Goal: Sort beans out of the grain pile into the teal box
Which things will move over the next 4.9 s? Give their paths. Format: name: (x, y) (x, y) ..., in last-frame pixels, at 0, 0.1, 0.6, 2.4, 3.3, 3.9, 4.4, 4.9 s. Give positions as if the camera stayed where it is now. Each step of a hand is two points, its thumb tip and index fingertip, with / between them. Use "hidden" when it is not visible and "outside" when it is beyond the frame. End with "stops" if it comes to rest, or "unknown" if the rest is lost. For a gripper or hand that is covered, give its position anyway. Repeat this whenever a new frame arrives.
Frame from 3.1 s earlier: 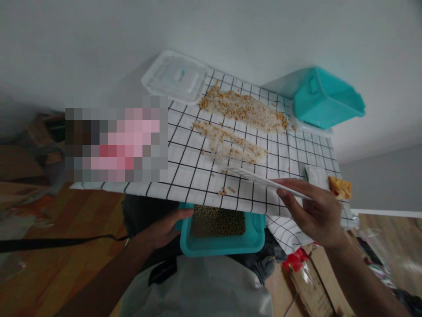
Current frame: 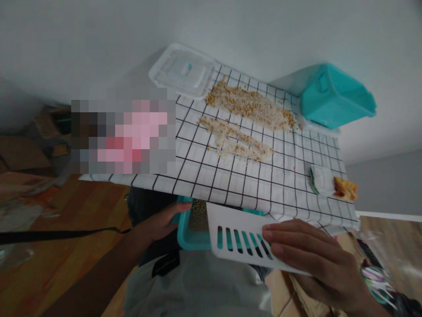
teal plastic box with beans: (204, 227) (205, 226) (215, 227) (216, 228) stops
white slotted plastic scraper: (249, 236) (252, 231) (244, 182) (254, 110) (263, 122) (260, 137) (264, 152) (260, 157)
left hand: (190, 217)/(195, 210) (189, 217)/(194, 210) (180, 225)/(188, 210) (187, 223)/(190, 215) (186, 224)/(189, 214) (186, 220)/(191, 211) (183, 224)/(192, 210) (182, 223)/(191, 210)
right hand: (290, 259)/(276, 251) (290, 252)/(278, 244) (272, 202)/(262, 189) (273, 105)/(265, 104) (281, 125)/(273, 119) (281, 146)/(275, 133) (282, 165)/(277, 154) (285, 174)/(280, 162)

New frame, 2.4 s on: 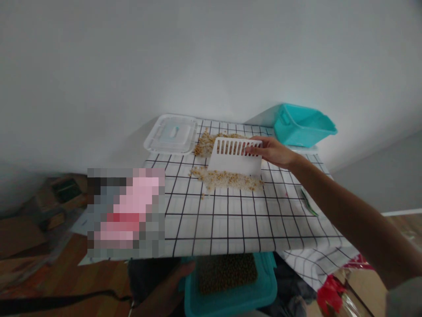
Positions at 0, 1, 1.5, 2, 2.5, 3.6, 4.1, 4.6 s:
teal plastic box with beans: (229, 282) (229, 282) (229, 282) (231, 279) (232, 280) (236, 272) (236, 273) hidden
white slotted plastic scraper: (235, 156) (244, 168) (245, 182) (253, 194) (250, 198) (258, 237) (267, 227) (256, 264)
left hand: (195, 285)/(198, 272) (195, 286)/(196, 271) (195, 280)/(198, 267) (192, 285)/(199, 263) (191, 284)/(198, 264) (196, 280)/(202, 260) (199, 271)/(204, 262) unknown
right hand: (249, 150)/(244, 148) (259, 169)/(252, 163) (265, 187)/(256, 176) (272, 202)/(264, 194) (277, 210)/(268, 201) (294, 256)/(281, 249) (302, 251)/(292, 241) (294, 285)/(276, 279)

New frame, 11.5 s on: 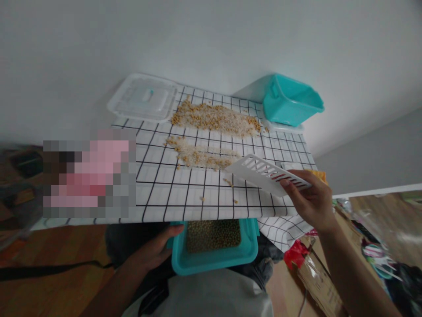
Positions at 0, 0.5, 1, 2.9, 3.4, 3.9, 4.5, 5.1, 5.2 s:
teal plastic box with beans: (214, 242) (215, 242) (214, 242) hidden hidden (178, 257) (174, 258) (175, 253) (176, 253)
white slotted plastic scraper: (265, 175) (253, 193) (237, 209) (178, 120) (180, 128) (181, 138) (193, 146) (190, 155) (191, 153)
right hand: (282, 185)/(282, 175) (278, 208)/(273, 197) (259, 229)/(250, 215) (189, 119)/(187, 116) (194, 125)/(191, 122) (197, 137)/(191, 132) (212, 145)/(200, 140) (213, 157)/(195, 151) (214, 154)/(198, 147)

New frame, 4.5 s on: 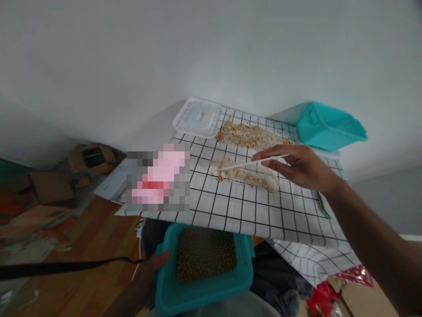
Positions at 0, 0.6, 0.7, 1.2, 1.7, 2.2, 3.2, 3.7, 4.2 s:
teal plastic box with beans: (205, 263) (210, 258) (210, 258) (209, 259) (212, 258) (218, 257) (225, 268) outside (271, 224)
white slotted plastic scraper: (249, 164) (246, 172) (247, 170) (244, 171) (247, 179) (251, 192) (281, 261) outside (310, 224)
left hand: (172, 250)/(181, 245) (176, 246)/(188, 235) (176, 246)/(187, 235) (178, 245)/(189, 238) (183, 242)/(193, 234) (186, 239)/(198, 232) (193, 252)/(205, 248) outside/(190, 291) unknown
right hand: (266, 165)/(255, 160) (266, 176)/(253, 169) (267, 173)/(255, 166) (263, 176)/(252, 169) (271, 183)/(260, 175) (276, 201)/(263, 193) (308, 283)/(304, 267) (328, 311)/(313, 290) (351, 229)/(322, 213)

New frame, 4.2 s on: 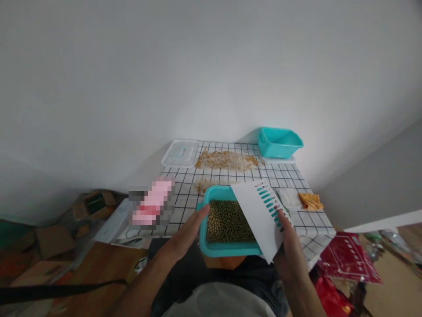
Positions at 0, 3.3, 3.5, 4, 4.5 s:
teal plastic box with beans: (234, 222) (208, 203) (234, 207) stops
white slotted plastic scraper: (261, 216) hidden (264, 172) stops

